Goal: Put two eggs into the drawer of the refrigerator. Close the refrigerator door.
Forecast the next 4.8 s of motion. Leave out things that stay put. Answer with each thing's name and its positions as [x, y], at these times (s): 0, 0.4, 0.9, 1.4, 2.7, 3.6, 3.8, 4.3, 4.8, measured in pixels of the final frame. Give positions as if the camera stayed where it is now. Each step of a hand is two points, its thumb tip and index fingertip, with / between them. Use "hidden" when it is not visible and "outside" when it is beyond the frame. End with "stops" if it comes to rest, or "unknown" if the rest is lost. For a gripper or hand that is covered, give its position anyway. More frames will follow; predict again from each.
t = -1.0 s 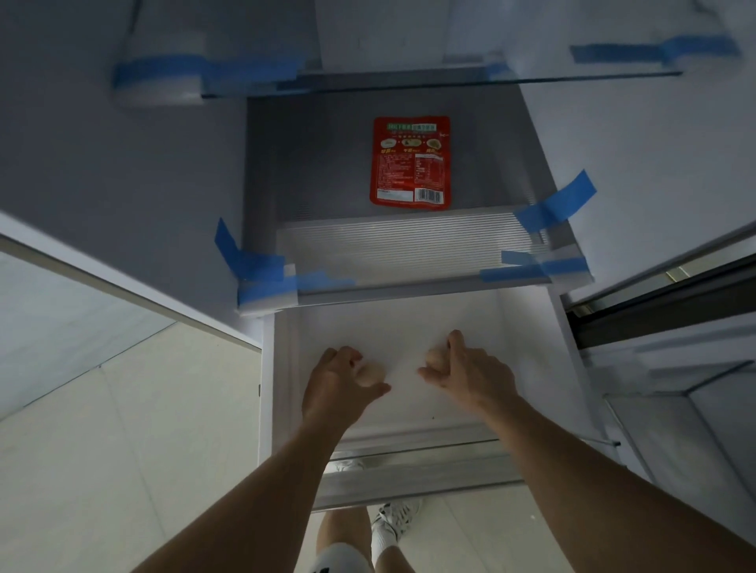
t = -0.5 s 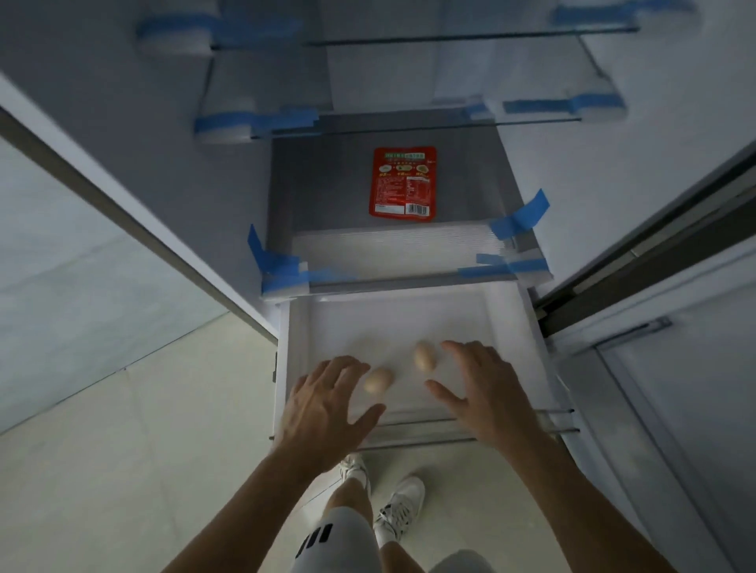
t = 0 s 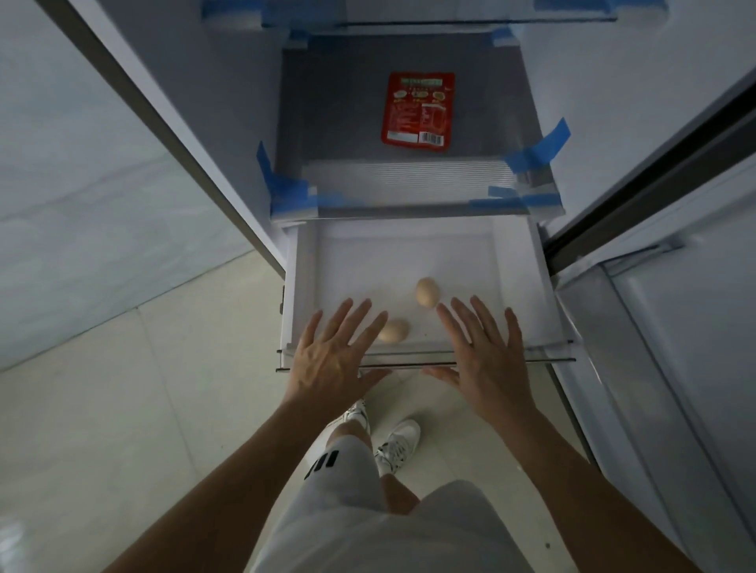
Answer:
white plastic refrigerator drawer: [416, 289] [413, 282] [411, 245] [404, 210] [427, 218] stops
gray refrigerator door: [673, 378] [673, 378] [673, 378] [673, 378] [673, 378] [673, 378] [673, 378] [673, 378] outside
left hand: [393, 370]/[382, 313] [391, 351]/[382, 292] [374, 283]/[365, 219] [371, 234]/[366, 169] [389, 126]/[389, 44] unknown
right hand: [424, 367]/[446, 311] [422, 352]/[440, 291] [419, 278]/[446, 221] [417, 239]/[435, 184] [475, 137]/[519, 43] unknown

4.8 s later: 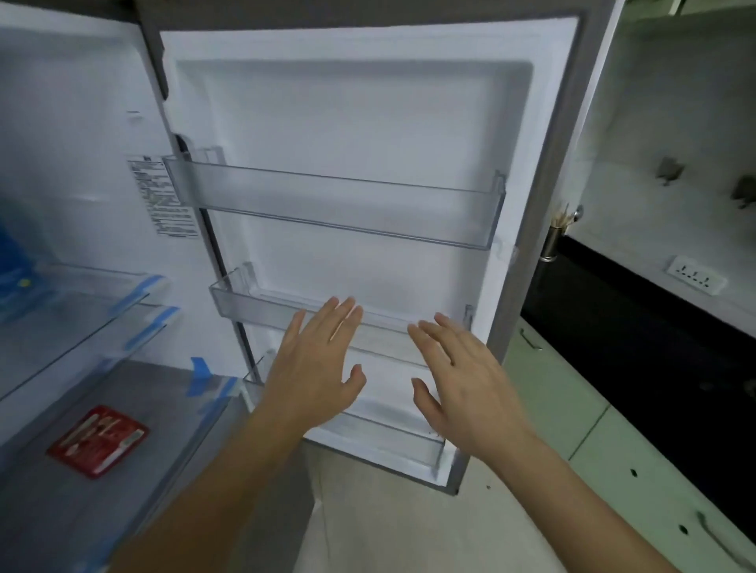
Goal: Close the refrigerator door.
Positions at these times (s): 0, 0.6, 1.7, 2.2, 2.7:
gray refrigerator door: [360, 254] [385, 345] outside [24, 308] [48, 292]
left hand: [361, 367]/[356, 310] [341, 544]/[340, 453] outside outside outside
right hand: [419, 379]/[418, 330] [485, 449]/[515, 367] outside [25, 478]/outside [42, 480]/outside

